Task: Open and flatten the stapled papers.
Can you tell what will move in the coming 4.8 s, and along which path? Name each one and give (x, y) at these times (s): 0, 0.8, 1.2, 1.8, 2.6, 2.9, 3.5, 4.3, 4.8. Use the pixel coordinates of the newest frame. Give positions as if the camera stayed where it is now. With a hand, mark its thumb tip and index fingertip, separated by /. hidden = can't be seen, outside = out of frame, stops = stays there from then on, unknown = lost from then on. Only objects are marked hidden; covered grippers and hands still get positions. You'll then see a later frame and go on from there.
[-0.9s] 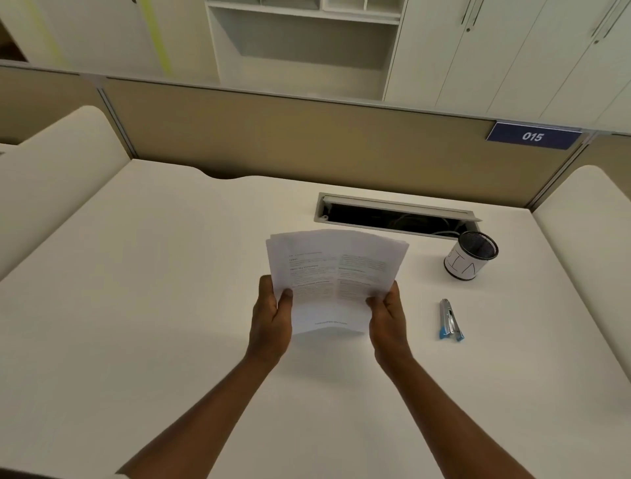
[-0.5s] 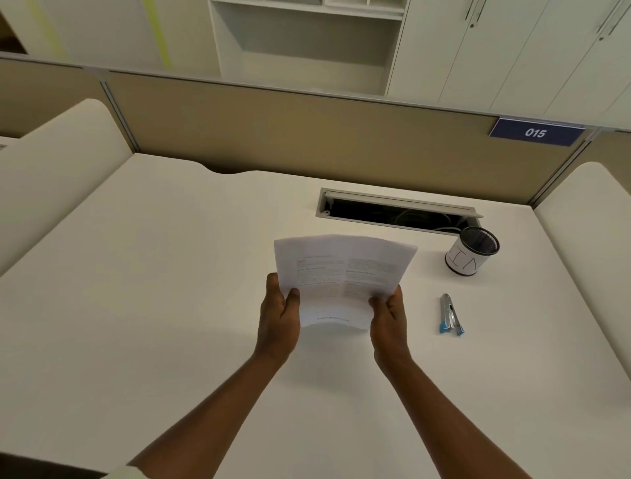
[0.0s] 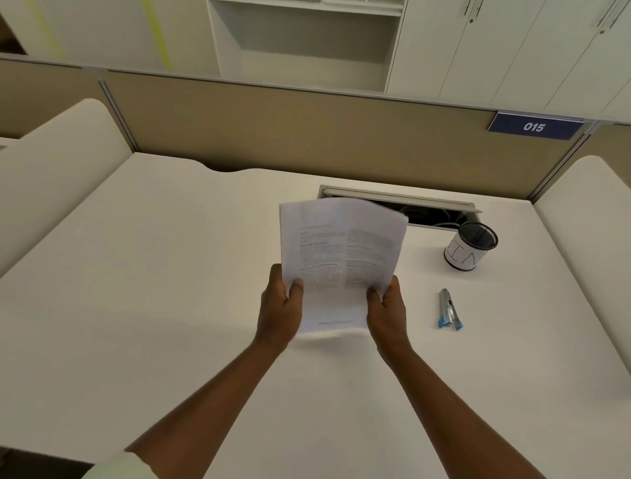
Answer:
stack of printed papers: (339, 267) (345, 323) (342, 321) (317, 350) (314, 346) (314, 345) (313, 349) stops
silver and blue stapler: (449, 309) (449, 309) (449, 309) (449, 309) (448, 308) (446, 302) (428, 292) (391, 316) (385, 318)
left hand: (295, 279)/(296, 271) (293, 247)/(293, 243) (302, 278)/(304, 282) (341, 294)/(342, 296) (344, 301)/(344, 302) (344, 300)/(343, 302) (341, 302)/(340, 304) (339, 304)/(339, 307) (344, 307)/(344, 310)
right hand: (371, 291)/(370, 276) (384, 340)/(379, 326) (378, 341)/(379, 330) (371, 296)/(374, 305) (432, 322)/(460, 324) (442, 313)/(453, 307) (412, 295)/(421, 286) (371, 331)/(384, 316) (365, 332)/(378, 319)

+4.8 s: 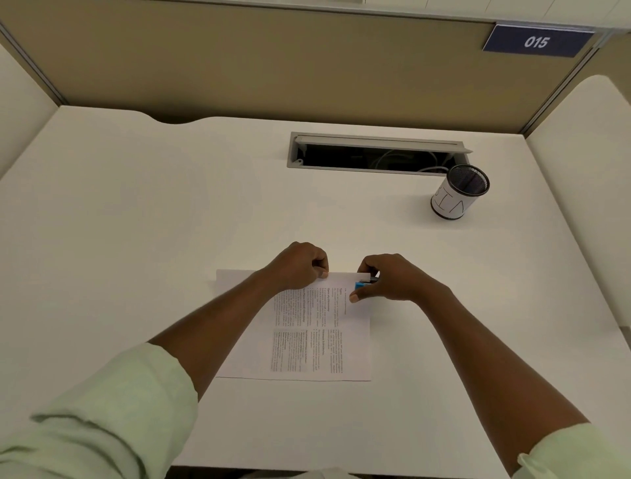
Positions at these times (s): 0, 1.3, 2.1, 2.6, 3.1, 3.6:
stack of printed papers: (293, 324) (292, 325) (304, 307) (305, 273) (296, 251) (294, 232)
silver and blue stapler: (369, 282) (389, 258) (432, 261) (430, 267) stops
left hand: (324, 272)/(324, 277) (316, 269)/(317, 273) (277, 251)/(280, 254) (262, 236)/(264, 235) (286, 273)/(264, 240) (286, 259)/(266, 230)
right hand: (349, 299)/(362, 282) (366, 259)/(383, 261) (417, 256)/(446, 248) (346, 274)/(339, 264) (326, 240)/(340, 225) (306, 255)/(329, 224)

